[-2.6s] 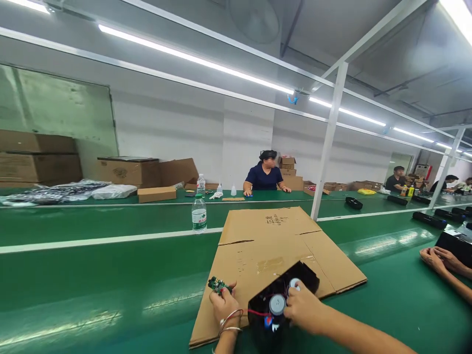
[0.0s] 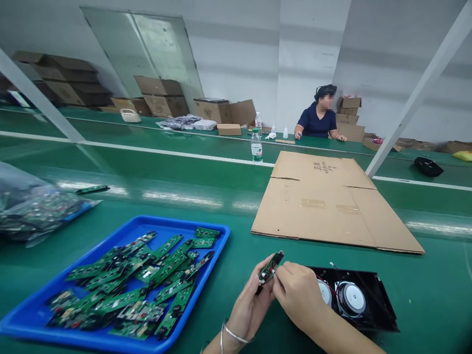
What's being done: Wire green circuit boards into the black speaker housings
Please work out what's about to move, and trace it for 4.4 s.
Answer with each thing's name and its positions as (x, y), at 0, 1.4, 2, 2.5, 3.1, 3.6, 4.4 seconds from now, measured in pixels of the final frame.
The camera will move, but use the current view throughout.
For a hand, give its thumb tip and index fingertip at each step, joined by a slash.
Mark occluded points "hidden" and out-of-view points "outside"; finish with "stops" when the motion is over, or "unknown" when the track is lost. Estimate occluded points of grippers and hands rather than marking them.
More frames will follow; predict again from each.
green circuit board: (269, 271) (326, 330) (322, 295) (320, 295) (324, 299) (321, 301) (330, 303)
black speaker housing: (345, 300) (334, 298) stops
left hand: (257, 274)/(271, 257) (334, 344)/(325, 317) (328, 299)/(323, 279) (329, 307)/(318, 277) (332, 310)/(325, 282) (328, 312)/(321, 282) (329, 308)/(333, 286)
right hand: (279, 272)/(279, 289) (335, 268)/(330, 267) (334, 297)/(331, 310) (341, 292)/(338, 302) (336, 301)/(331, 310) (338, 307)/(336, 318) (337, 304)/(334, 314)

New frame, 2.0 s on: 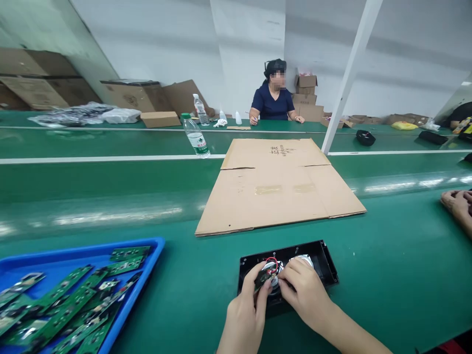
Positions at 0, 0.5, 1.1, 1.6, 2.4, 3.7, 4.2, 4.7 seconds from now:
green circuit board: (265, 279) (264, 280) (269, 282) (269, 284) (273, 284) (270, 288) (266, 281) (266, 283)
left hand: (270, 282)/(268, 263) (273, 288)/(265, 263) (276, 290)/(271, 265) (276, 292)/(269, 266) (273, 290)/(277, 267) (270, 296)/(274, 277) (268, 284)/(264, 273) (270, 286)/(267, 273)
right hand: (281, 277)/(280, 289) (288, 269)/(285, 280) (284, 279)/(281, 288) (286, 284)/(285, 294) (285, 281)/(284, 291) (288, 270)/(285, 276) (285, 275)/(280, 275) (284, 274)/(280, 278)

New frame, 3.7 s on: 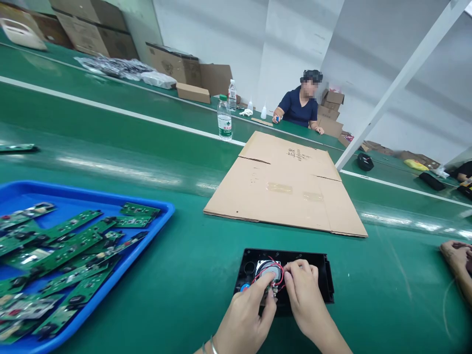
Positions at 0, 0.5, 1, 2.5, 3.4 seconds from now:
green circuit board: (271, 286) (266, 278) (268, 280) stops
left hand: (269, 293)/(278, 276) (269, 282)/(266, 269) (271, 283)/(270, 270) (269, 284)/(277, 262) (270, 283)/(274, 269)
right hand: (287, 273)/(281, 278) (286, 277)/(281, 276) (285, 276)/(278, 279) (283, 279)/(278, 281) (284, 297)/(292, 249)

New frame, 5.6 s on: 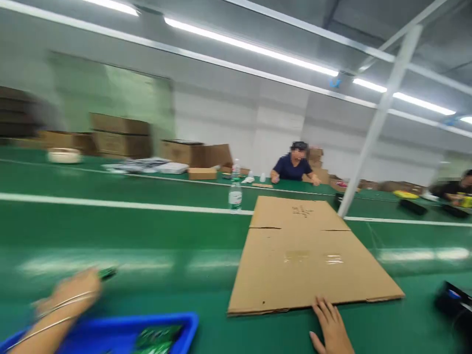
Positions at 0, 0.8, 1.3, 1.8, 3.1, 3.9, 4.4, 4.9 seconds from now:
green circuit board: hidden hidden (262, 295) (270, 287) (267, 277) hidden hidden (272, 281)
right hand: (315, 333)/(310, 308) (310, 344)/(307, 309) (320, 312)/(321, 294) (326, 295)/(331, 279) (323, 288)/(328, 273) stops

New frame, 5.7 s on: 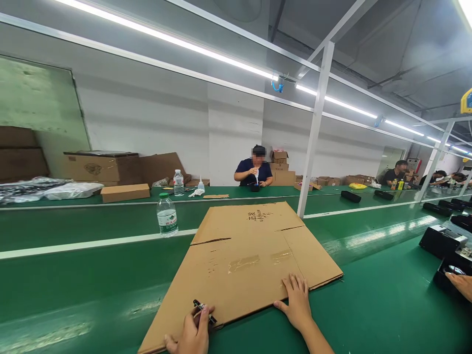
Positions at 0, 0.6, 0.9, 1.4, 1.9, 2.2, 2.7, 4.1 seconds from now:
green circuit board: (204, 313) (205, 311) (206, 312) (205, 312) (204, 312) (207, 310) (206, 310) (197, 323)
left hand: (204, 310)/(206, 310) (206, 311)/(208, 309) (205, 309)/(207, 309) (206, 309)/(208, 308) (206, 310)/(208, 308) (207, 309)/(210, 306) (207, 305)/(211, 305) (196, 319)/(201, 316)

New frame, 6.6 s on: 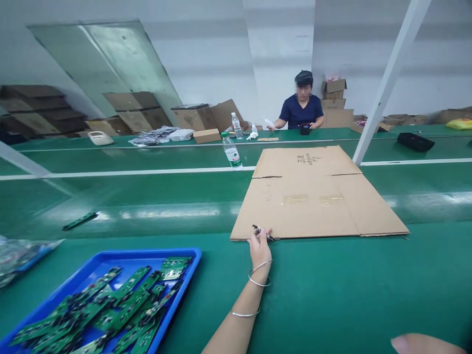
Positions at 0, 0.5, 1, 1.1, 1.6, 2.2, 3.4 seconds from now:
green circuit board: (263, 233) (262, 233) (263, 232) (264, 232) (268, 230) (268, 227) (214, 230)
black speaker housing: (305, 129) (305, 129) (305, 129) (305, 129) (305, 129) (306, 173) (305, 277)
left hand: (263, 230)/(264, 231) (263, 230)/(263, 230) (264, 230)/(265, 230) (265, 230)/(266, 231) (271, 230)/(272, 229) (272, 228)/(271, 226) (204, 228)/(214, 224)

